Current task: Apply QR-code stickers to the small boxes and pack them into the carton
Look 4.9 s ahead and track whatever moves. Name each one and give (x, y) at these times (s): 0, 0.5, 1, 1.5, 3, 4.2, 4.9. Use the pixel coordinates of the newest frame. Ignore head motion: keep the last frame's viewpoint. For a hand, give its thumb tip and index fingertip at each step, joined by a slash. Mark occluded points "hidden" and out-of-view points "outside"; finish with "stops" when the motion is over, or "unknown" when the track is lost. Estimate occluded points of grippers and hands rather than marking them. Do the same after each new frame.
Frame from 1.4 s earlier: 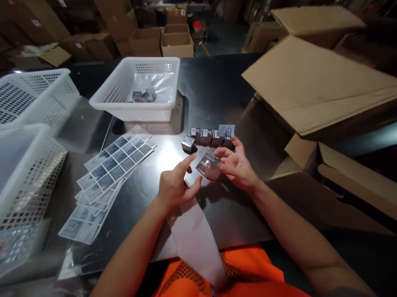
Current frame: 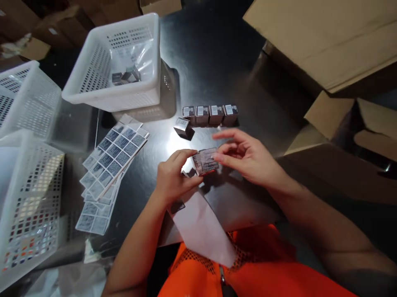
small dark box: (203, 162) (202, 165) (203, 165) (176, 147) (164, 140) (206, 163) (206, 163)
white sticker backing sheet: (202, 227) (202, 227) (202, 227) (207, 210) (208, 155) (224, 217) (224, 217)
left hand: (202, 170)/(197, 154) (205, 172)/(199, 155) (205, 171)/(199, 157) (182, 153)/(169, 144) (174, 144)/(156, 138) (203, 175)/(201, 151) (202, 175)/(201, 151)
right hand: (212, 157)/(214, 140) (209, 166)/(217, 136) (209, 163)/(218, 137) (196, 186)/(205, 162) (197, 180)/(190, 184) (211, 160)/(223, 132) (210, 159)/(225, 134)

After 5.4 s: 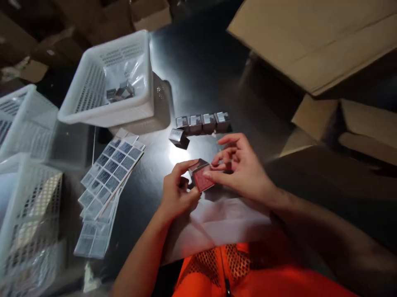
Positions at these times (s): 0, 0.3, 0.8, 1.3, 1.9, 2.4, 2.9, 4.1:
small dark box: (202, 176) (216, 188) outside hidden hidden hidden hidden hidden
white sticker backing sheet: (220, 223) (220, 223) (220, 223) (220, 223) (210, 206) (205, 180) (231, 156) (187, 174)
left hand: (200, 189)/(196, 165) (211, 196)/(194, 160) (209, 193)/(195, 164) (209, 190)/(198, 167) (188, 173)/(175, 158) (178, 170)/(175, 162) (198, 178)/(182, 181) (152, 169)/(156, 171)
right hand: (201, 176)/(214, 146) (226, 196)/(208, 154) outside unknown

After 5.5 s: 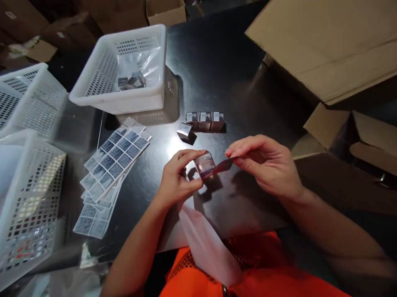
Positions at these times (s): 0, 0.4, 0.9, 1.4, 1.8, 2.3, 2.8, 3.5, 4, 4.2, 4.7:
small dark box: (204, 165) (208, 173) (209, 172) (209, 173) (171, 144) (177, 142) (183, 145) (181, 145) (188, 152) (200, 165) (206, 173)
white sticker backing sheet: (208, 243) (208, 243) (208, 243) (208, 243) (205, 205) (215, 182) (219, 161) (215, 164) (235, 208) stops
QR-code sticker: (223, 166) (212, 171) (211, 170) (211, 170) hidden hidden hidden hidden hidden hidden hidden
QR-code sticker: hidden hidden hidden hidden hidden hidden hidden hidden (249, 161) (226, 168) (216, 174)
left hand: (199, 176)/(207, 154) (203, 180)/(212, 157) (202, 178)/(210, 157) (201, 180)/(211, 158) (177, 157)/(165, 138) (184, 153)/(168, 140) (190, 156)/(174, 144) (188, 153)/(174, 143) (195, 165)/(183, 147) (200, 179)/(198, 156) (209, 184)/(206, 161)
right hand: (233, 160)/(236, 157) (217, 166)/(223, 140) (214, 166)/(224, 141) (214, 167)/(227, 142) (198, 217)/(205, 191) (193, 192)/(187, 182) (193, 189)/(190, 182) (195, 191)/(190, 193) (260, 164)/(267, 162) (230, 161)/(236, 146) (222, 168)/(232, 145)

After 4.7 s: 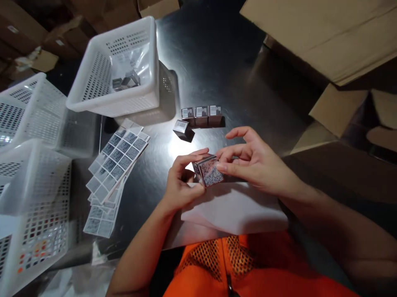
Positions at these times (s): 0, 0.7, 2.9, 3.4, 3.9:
white sticker backing sheet: (233, 208) (233, 208) outside outside hidden
left hand: (207, 182)/(201, 160) (206, 183)/(202, 160) outside outside unknown
right hand: (216, 167)/(228, 141) (214, 166)/(229, 141) (228, 206)/(219, 182) (126, 171)/(119, 161) (137, 164)/(134, 156)

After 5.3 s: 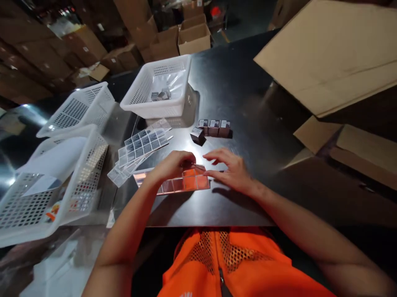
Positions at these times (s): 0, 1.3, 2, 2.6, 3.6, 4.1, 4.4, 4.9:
small dark box: (197, 135) (198, 136) (207, 158) (215, 171) (214, 170) (193, 149) (192, 149) (193, 153)
QR sticker sheet: (174, 181) (175, 181) (179, 187) (179, 187) (179, 187) (173, 182) (174, 181) (174, 185)
QR-code sticker: hidden (180, 113) (210, 139) (213, 163) (213, 166) hidden hidden hidden
left hand: (189, 168)/(192, 168) (198, 155)/(195, 168) (203, 164)/(197, 147) (207, 172)/(207, 157) (210, 172)/(208, 157) (193, 154)/(184, 144) (192, 153)/(183, 145) (193, 154)/(186, 149)
right hand: (203, 172)/(202, 162) (197, 135)/(183, 122) (205, 166)/(220, 142) (214, 159)/(223, 143) (215, 160)/(228, 142) (202, 176)/(198, 172) (204, 178)/(197, 177) (206, 177)/(198, 177)

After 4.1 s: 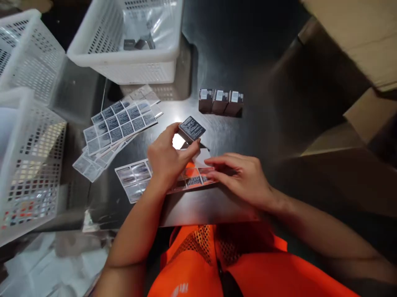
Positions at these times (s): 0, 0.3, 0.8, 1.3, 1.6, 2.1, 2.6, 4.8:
small dark box: (192, 130) (189, 130) (192, 134) (186, 128) (206, 144) (217, 156) (221, 156) outside
QR sticker sheet: (167, 176) (170, 175) (170, 181) (179, 184) stops
QR-code sticker: hidden hidden hidden hidden (246, 156) (232, 159) (229, 159) hidden
left hand: (194, 138)/(182, 125) (193, 137)/(179, 126) (194, 139)/(184, 130) (190, 133)/(179, 125) (205, 156)/(196, 134) (212, 167)/(212, 144) (212, 168)/(214, 144) (197, 156)/(203, 148)
right hand: (208, 171)/(203, 165) (213, 174)/(203, 173) (219, 175)/(207, 174) (236, 209)/(220, 211) (253, 147)/(261, 132) (237, 151)/(250, 130) (235, 155)/(251, 132) outside

